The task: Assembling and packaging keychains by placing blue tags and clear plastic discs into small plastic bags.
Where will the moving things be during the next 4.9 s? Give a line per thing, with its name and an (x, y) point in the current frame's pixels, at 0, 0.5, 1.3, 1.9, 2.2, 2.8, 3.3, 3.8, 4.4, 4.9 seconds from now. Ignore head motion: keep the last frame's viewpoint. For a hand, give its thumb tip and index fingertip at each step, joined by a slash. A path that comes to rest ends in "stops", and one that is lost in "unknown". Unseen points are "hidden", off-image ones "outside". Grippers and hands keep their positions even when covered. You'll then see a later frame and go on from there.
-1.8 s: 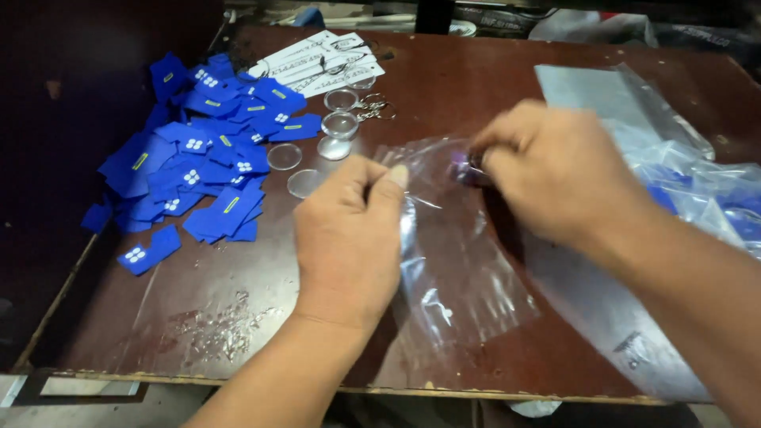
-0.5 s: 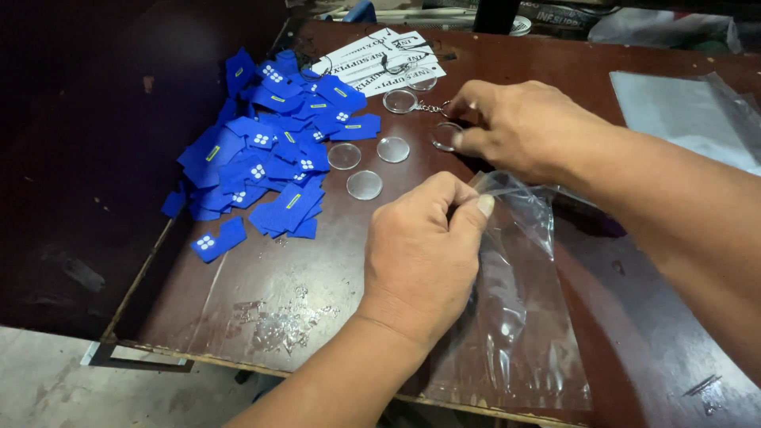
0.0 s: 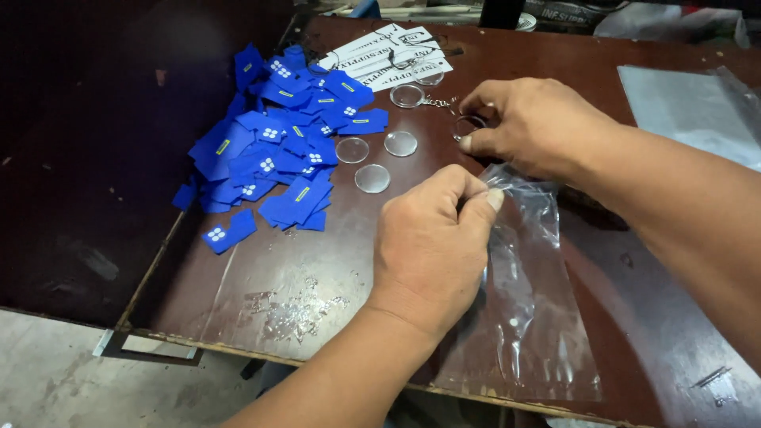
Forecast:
clear plastic bag: (523, 285) (524, 275) (515, 289) (525, 292) (524, 297) (534, 292) (537, 285) (532, 295) (542, 277) (545, 270)
clear round keychain with metal ring: (471, 126) (652, 30) (671, 238) (647, 239) (655, 229) (687, 215) (635, 174) (611, 184) (655, 151) (624, 166)
left hand: (489, 196)/(482, 223) (482, 190)/(478, 210) (472, 204)/(479, 222) (487, 201)/(492, 223) (493, 208)/(502, 223) (500, 200)/(501, 232) (505, 197)/(505, 224) (519, 210)/(515, 228) (529, 201)/(522, 210) (531, 198)/(516, 207)
right hand: (464, 145)/(464, 112) (628, 21)/(630, 30) (623, 234)/(579, 232) (622, 231)/(590, 224) (621, 236)/(608, 189) (679, 212)/(671, 195) (650, 161)/(619, 173) (618, 174)/(607, 173) (646, 153)/(652, 141) (615, 145)/(606, 132)

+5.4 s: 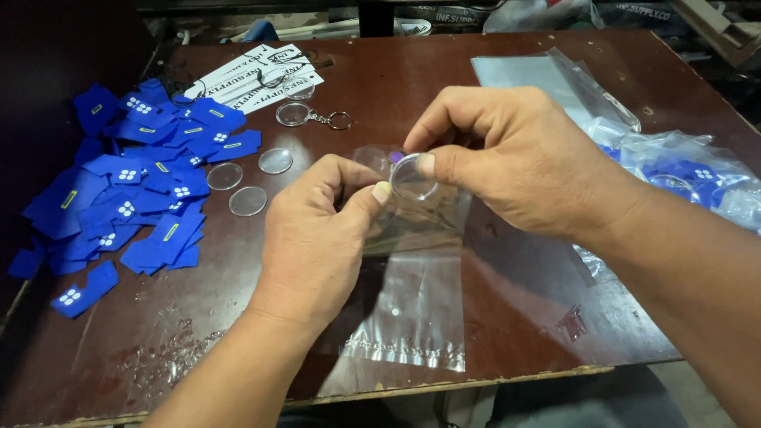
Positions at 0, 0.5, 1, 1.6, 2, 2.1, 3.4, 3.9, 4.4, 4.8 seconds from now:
clear plastic bag: (410, 259) (406, 254) (395, 243) (396, 245) (395, 229) (396, 226) (398, 285) (385, 274) (404, 236) (419, 240)
clear round keychain with metal ring: (414, 177) (425, 139) (395, 182) (367, 157) (343, 136) (343, 136) (348, 148) (384, 97) (495, 40) (494, 72)
left hand: (383, 190)/(382, 199) (365, 187)/(371, 197) (350, 180)/(359, 185) (354, 162)/(353, 172) (348, 163)/(347, 174) (351, 160)/(348, 170) (352, 204)/(346, 224) (345, 203)/(347, 216) (356, 167)/(360, 180) (373, 173)/(383, 177)
right hand: (417, 162)/(408, 161) (431, 121)/(425, 120) (457, 126)/(438, 109) (458, 117)/(417, 162) (421, 127)/(410, 119) (420, 122)/(412, 114) (361, 154)/(364, 142) (385, 99)/(400, 102) (486, 29)/(481, 44) (466, 97)/(479, 75)

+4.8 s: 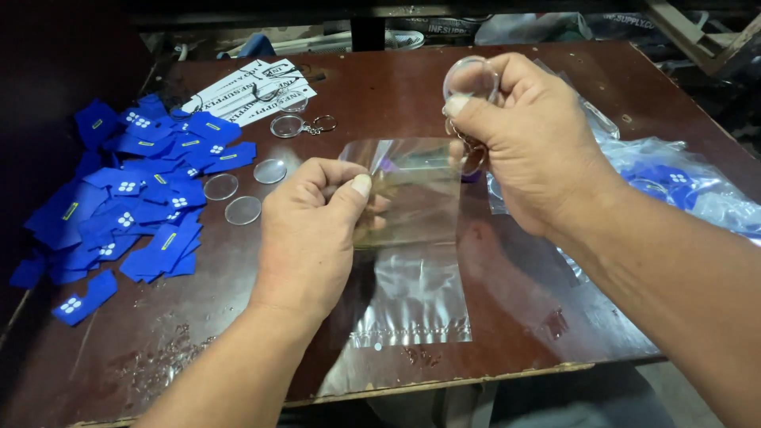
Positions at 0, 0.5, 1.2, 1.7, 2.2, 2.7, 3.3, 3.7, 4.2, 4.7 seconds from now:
clear plastic bag: (407, 244) (403, 244) (404, 244) (404, 246) (404, 246) (399, 243) (398, 239) (400, 240) (400, 241) (398, 196)
clear round keychain with metal ring: (471, 84) (452, 65) (414, 106) (407, 170) (398, 197) (411, 155) (415, 176) (430, 120) (402, 122) (403, 122)
left hand: (361, 181)/(371, 184) (360, 183)/(369, 190) (370, 185)/(367, 193) (368, 186)/(367, 190) (368, 185)/(369, 190) (362, 182)/(363, 189) (354, 178)/(358, 184) (360, 178)/(364, 189) (365, 180)/(365, 191) (368, 137)/(366, 149)
right hand: (448, 107)/(459, 87) (445, 85)/(434, 82) (419, 89)/(411, 113) (407, 151)/(407, 164) (403, 180)/(400, 187) (412, 139)/(412, 157) (418, 147)/(405, 170) (433, 94)/(410, 87) (407, 97)/(403, 99) (406, 93)/(403, 101)

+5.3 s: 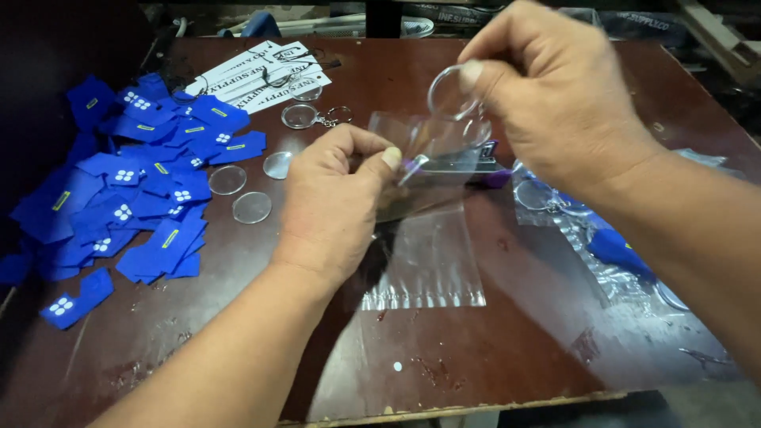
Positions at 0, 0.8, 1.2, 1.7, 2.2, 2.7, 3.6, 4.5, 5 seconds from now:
clear plastic bag: (422, 214) (428, 216) (424, 218) (421, 218) (414, 203) (440, 224) (434, 231) (418, 189) (428, 155)
clear round keychain with metal ring: (455, 94) (445, 102) (434, 149) (419, 155) (409, 160) (438, 196) (443, 223) (421, 219) (442, 217)
left hand: (392, 155)/(393, 162) (397, 158)/(395, 166) (392, 151)/(396, 162) (379, 146)/(382, 155) (367, 128)/(369, 139) (390, 143)/(390, 157) (408, 143)/(413, 157) (364, 117)/(371, 127) (402, 145)/(395, 150)
right hand: (468, 69)/(466, 76) (459, 82)/(453, 88) (438, 125)/(435, 135) (414, 128)/(412, 131) (471, 57)/(449, 55) (477, 99)/(472, 119) (456, 151)/(449, 123) (478, 112)/(456, 76) (487, 121)/(474, 92)

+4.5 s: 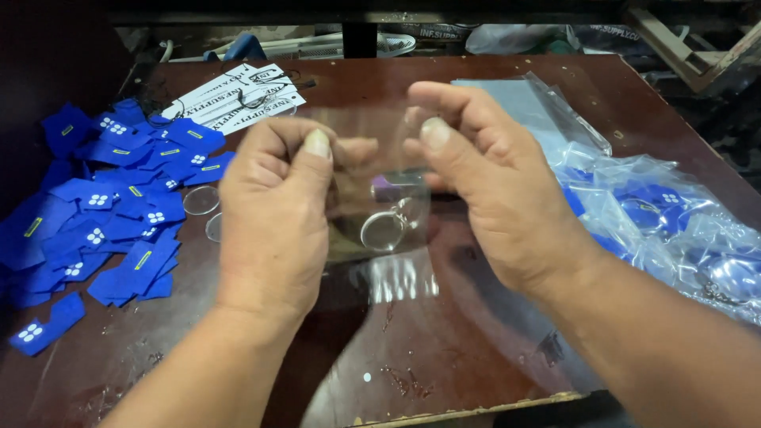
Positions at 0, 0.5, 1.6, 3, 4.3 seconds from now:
clear plastic bag: (378, 202) (388, 170) (352, 139) (352, 210) (370, 224)
clear round keychain with metal ring: (383, 231) (403, 228) (388, 218) (362, 264) (377, 276)
left hand: (323, 136)/(331, 146) (363, 161)/(356, 166) (311, 119)/(318, 129) (325, 192)/(328, 191) (262, 180)/(241, 173)
right hand: (427, 129)/(410, 95) (439, 136)/(427, 109) (413, 257)/(416, 167) (433, 234)/(422, 185) (401, 181)/(397, 186)

